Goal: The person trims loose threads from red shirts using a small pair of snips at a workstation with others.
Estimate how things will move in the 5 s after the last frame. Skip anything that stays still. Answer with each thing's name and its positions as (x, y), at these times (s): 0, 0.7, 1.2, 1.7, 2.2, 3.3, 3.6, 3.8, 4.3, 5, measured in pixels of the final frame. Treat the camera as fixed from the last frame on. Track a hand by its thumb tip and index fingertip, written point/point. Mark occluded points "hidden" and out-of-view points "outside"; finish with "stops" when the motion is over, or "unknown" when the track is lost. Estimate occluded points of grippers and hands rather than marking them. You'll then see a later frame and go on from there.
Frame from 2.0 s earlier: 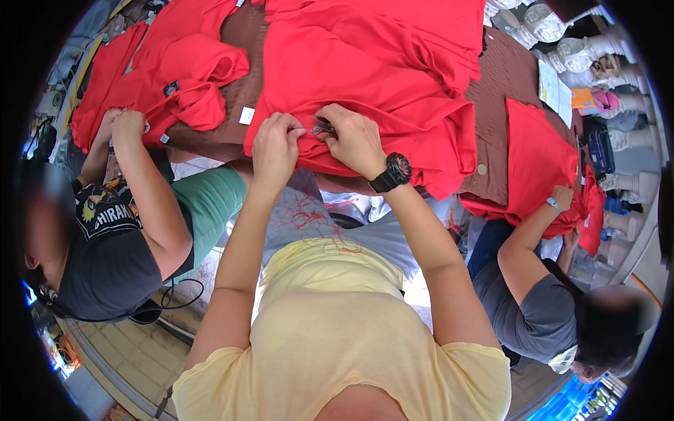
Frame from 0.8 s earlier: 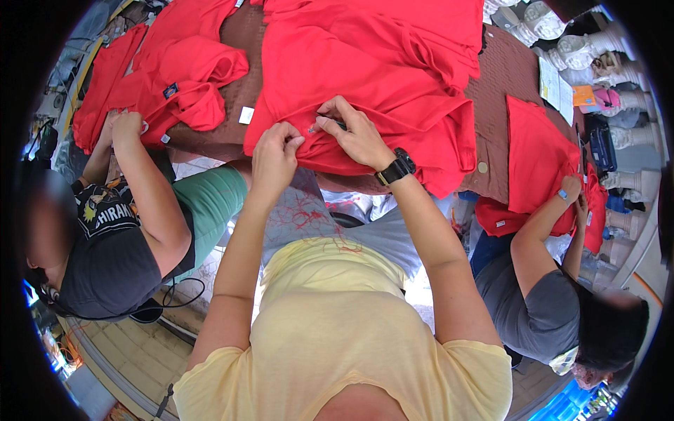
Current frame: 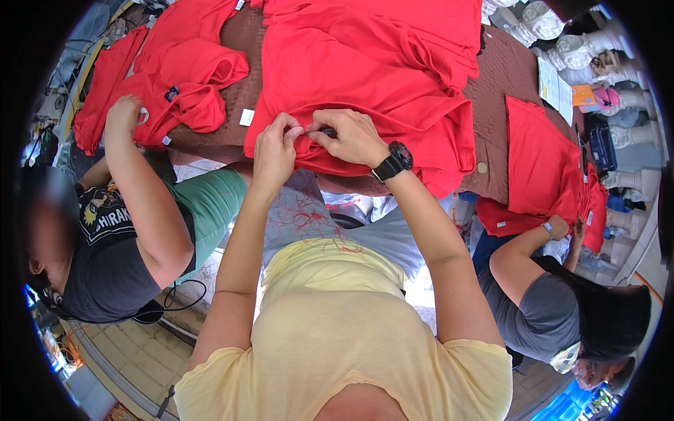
small black thread snips: (326, 132) (429, 81) (384, 132) (461, 114) (406, 59) (567, 30) (569, 43) (570, 52) (571, 76) hidden
red shirt: (363, 91) (365, 91) (375, 94) (364, 102) (343, 101) (371, 79) (398, 47) (383, 53) (382, 42) outside
left hand: (297, 127)/(293, 130) (313, 130)/(302, 114) (348, 135)/(344, 116) (245, 136)/(251, 143) (275, 74)/(269, 76) (207, 29)/(229, 16) (212, 13)/(222, 15) (211, 17)/(217, 22) (171, 5)/outside unknown
right hand: (315, 136)/(321, 130) (416, 79)/(421, 69) (365, 129)/(367, 124) (446, 109)/(451, 107) (384, 70)/(377, 53) (554, 3)/(554, 3) (561, 26)/(561, 29) (549, 33)/(549, 38) (554, 57)/(553, 63) unknown

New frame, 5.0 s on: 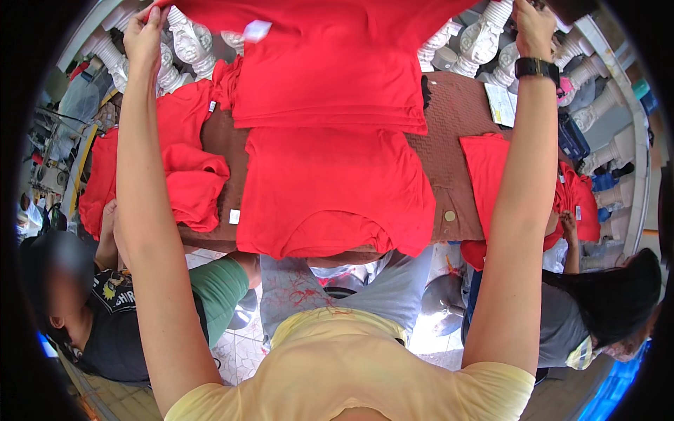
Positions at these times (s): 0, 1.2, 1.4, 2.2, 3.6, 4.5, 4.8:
small black thread snips: hidden (404, 208) (412, 210) (390, 200) (358, 238) (387, 210) (383, 209)
red shirt: (326, 26) (323, 136) stops
left hand: (154, 10)/(155, 9) (338, 211)/(342, 193) (338, 210)/(338, 208) (348, 206)/(335, 187) (344, 216)/(347, 215) (359, 217)/(355, 208) (354, 210)/(353, 210)
right hand: outside (392, 215)/(398, 207) (398, 214)/(407, 208) (370, 190)/(371, 196) (363, 223)/(354, 244) (370, 208)/(369, 213) (370, 205)/(369, 213)

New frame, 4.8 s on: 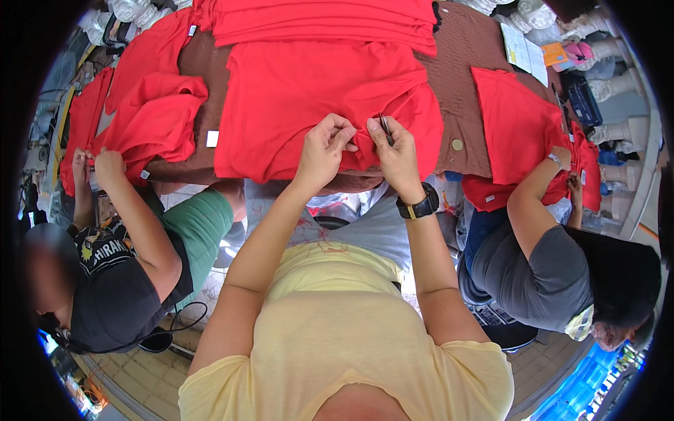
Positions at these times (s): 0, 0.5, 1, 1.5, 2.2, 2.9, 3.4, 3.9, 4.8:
small black thread snips: (385, 128) (393, 133) (395, 130) (397, 127) (402, 131) (401, 131) (396, 133) stops
left hand: (351, 127)/(350, 127) (345, 126)/(348, 130) (349, 133)/(350, 138) (337, 147)/(324, 143) (350, 135)/(345, 128) (365, 136)/(359, 117) (362, 139)/(361, 135) (355, 136)/(350, 132) (338, 136)/(338, 137)
right hand: (371, 122)/(368, 132) (382, 120)/(379, 123) (361, 136)/(350, 160) (392, 122)/(384, 138) (388, 122)/(390, 133) (386, 121)/(390, 134) (381, 125)/(382, 128) (381, 124)/(381, 132) (379, 124)/(380, 134)

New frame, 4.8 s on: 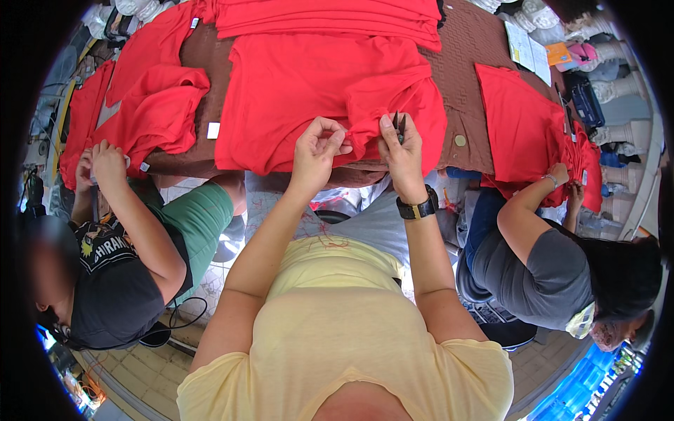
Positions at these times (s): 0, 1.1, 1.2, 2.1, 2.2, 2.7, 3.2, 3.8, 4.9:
small black thread snips: (399, 128) (375, 128) (379, 128) (386, 127) (387, 127) (387, 127) (386, 126) (354, 156) (379, 133)
right hand: (385, 118)/(385, 128) (360, 127)/(359, 122) (363, 124)/(363, 120) (370, 121)/(372, 116) (368, 122)/(371, 117) (367, 121)/(372, 117) (367, 120)/(372, 117) (357, 138)/(347, 162) (360, 122)/(368, 130)

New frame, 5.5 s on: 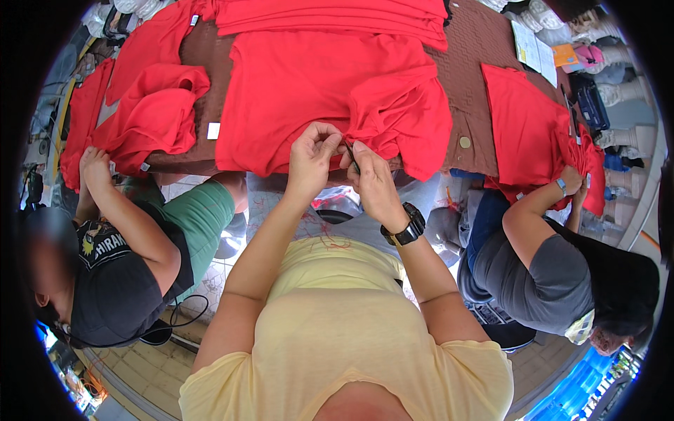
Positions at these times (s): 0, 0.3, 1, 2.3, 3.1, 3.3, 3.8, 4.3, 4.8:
small black thread snips: (353, 159) (346, 153) (355, 163) (371, 163) (371, 159) (377, 159) (364, 162) (372, 162) (363, 157)
left hand: (337, 134)/(337, 135) (332, 139)/(334, 138) (343, 145)/(342, 145) (346, 132)/(345, 134) (347, 139)/(343, 130) (354, 137)/(347, 126) stops
right hand: (359, 145)/(350, 169) (352, 146)/(347, 170) (350, 138)/(350, 164) (376, 139)/(364, 162) (373, 141)/(365, 169) (384, 140)/(368, 166) (373, 142)/(356, 168) (374, 145)/(364, 172) (369, 148)/(355, 172)

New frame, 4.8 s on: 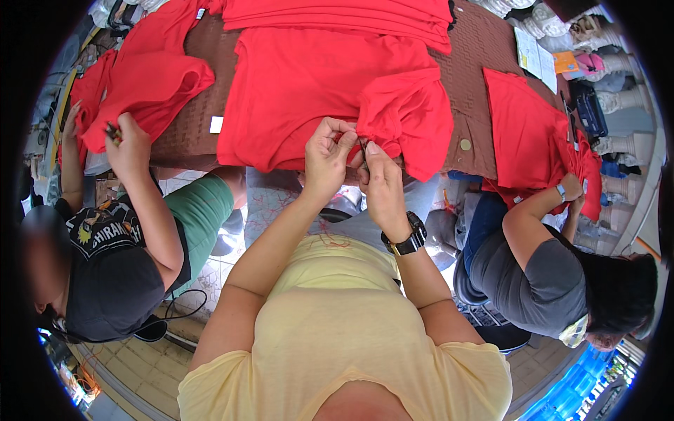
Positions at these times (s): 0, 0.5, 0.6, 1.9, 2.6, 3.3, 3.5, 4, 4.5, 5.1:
small black thread snips: (365, 155) (361, 157) (361, 159) (414, 126) (422, 108) (405, 147) (402, 149) (403, 156) (396, 153) (370, 160)
left hand: (356, 133)/(351, 130) (356, 139)/(351, 138) (354, 139)/(351, 138) (357, 185)/(355, 176) (360, 117)/(361, 110) (371, 151)/(366, 139) (374, 141)/(370, 132) (357, 138)/(354, 137) (361, 141)/(356, 135) (359, 144)/(358, 146)
right hand: (372, 146)/(357, 169) (363, 139)/(355, 164) (364, 137)/(355, 161) (391, 112)/(390, 112) (399, 114)/(397, 100) (386, 133)/(391, 155) (389, 135)/(390, 159) (387, 141)/(384, 160) (379, 144)/(377, 159) (377, 149)/(364, 173)

